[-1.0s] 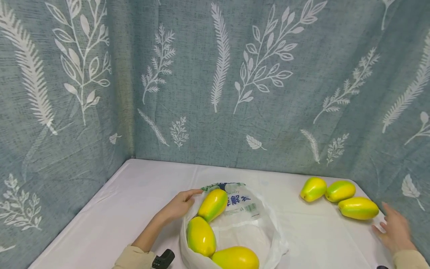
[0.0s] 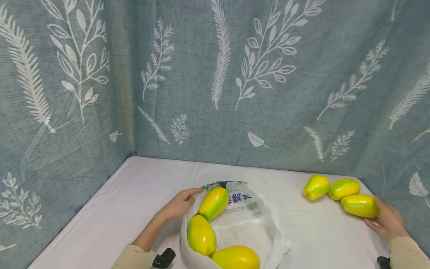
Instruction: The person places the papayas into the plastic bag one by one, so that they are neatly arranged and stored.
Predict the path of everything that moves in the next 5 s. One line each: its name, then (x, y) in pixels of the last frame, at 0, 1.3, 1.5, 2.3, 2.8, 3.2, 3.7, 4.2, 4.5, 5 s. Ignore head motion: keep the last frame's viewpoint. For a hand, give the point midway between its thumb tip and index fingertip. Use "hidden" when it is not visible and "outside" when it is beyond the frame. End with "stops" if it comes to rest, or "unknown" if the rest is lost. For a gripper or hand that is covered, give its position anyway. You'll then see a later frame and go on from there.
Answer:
yellow-green papaya: (361, 206) (355, 195) (345, 189) (293, 179) (266, 184) (247, 197) (233, 216) (230, 224) stops
right hand: (368, 201) (355, 186) (344, 180) (291, 171) (265, 172) (245, 182) (229, 196) (225, 204) stops

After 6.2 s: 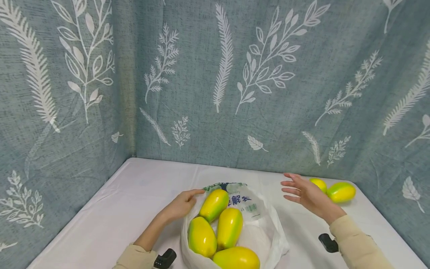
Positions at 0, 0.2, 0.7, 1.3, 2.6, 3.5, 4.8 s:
yellow-green papaya: (318, 185) (318, 185) (318, 185) (318, 185) (312, 188) (310, 186) (287, 174)
right hand: (277, 173) (290, 171) (311, 176) (327, 182) (312, 184) (309, 180) (282, 166)

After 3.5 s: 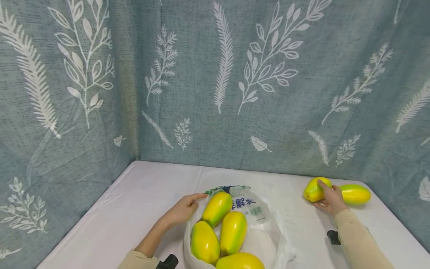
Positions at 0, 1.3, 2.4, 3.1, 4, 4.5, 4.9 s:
yellow-green papaya: (317, 189) (291, 177) (255, 190) (249, 203) (251, 207) stops
right hand: (317, 182) (287, 167) (250, 177) (241, 189) (244, 183) (250, 177) (258, 173)

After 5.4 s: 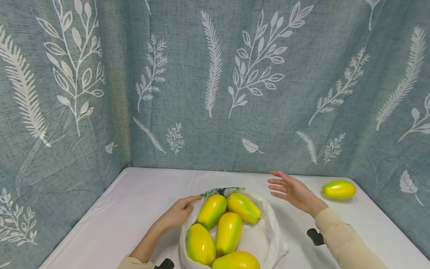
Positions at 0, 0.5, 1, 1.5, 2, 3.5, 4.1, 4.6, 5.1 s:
right hand: (265, 171) (283, 170) (302, 171) (323, 174) (339, 176) (341, 189) (336, 187) unknown

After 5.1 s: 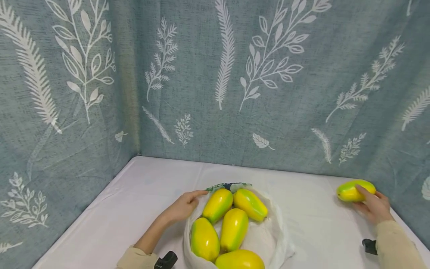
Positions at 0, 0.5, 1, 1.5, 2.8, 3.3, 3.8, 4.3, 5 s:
yellow-green papaya: (356, 191) (334, 175) (316, 171) (297, 174) (261, 216) (259, 228) (260, 232) (261, 234) (261, 236)
right hand: (353, 185) (328, 170) (312, 165) (294, 166) (257, 200) (254, 212) (256, 213) (260, 210) (264, 209)

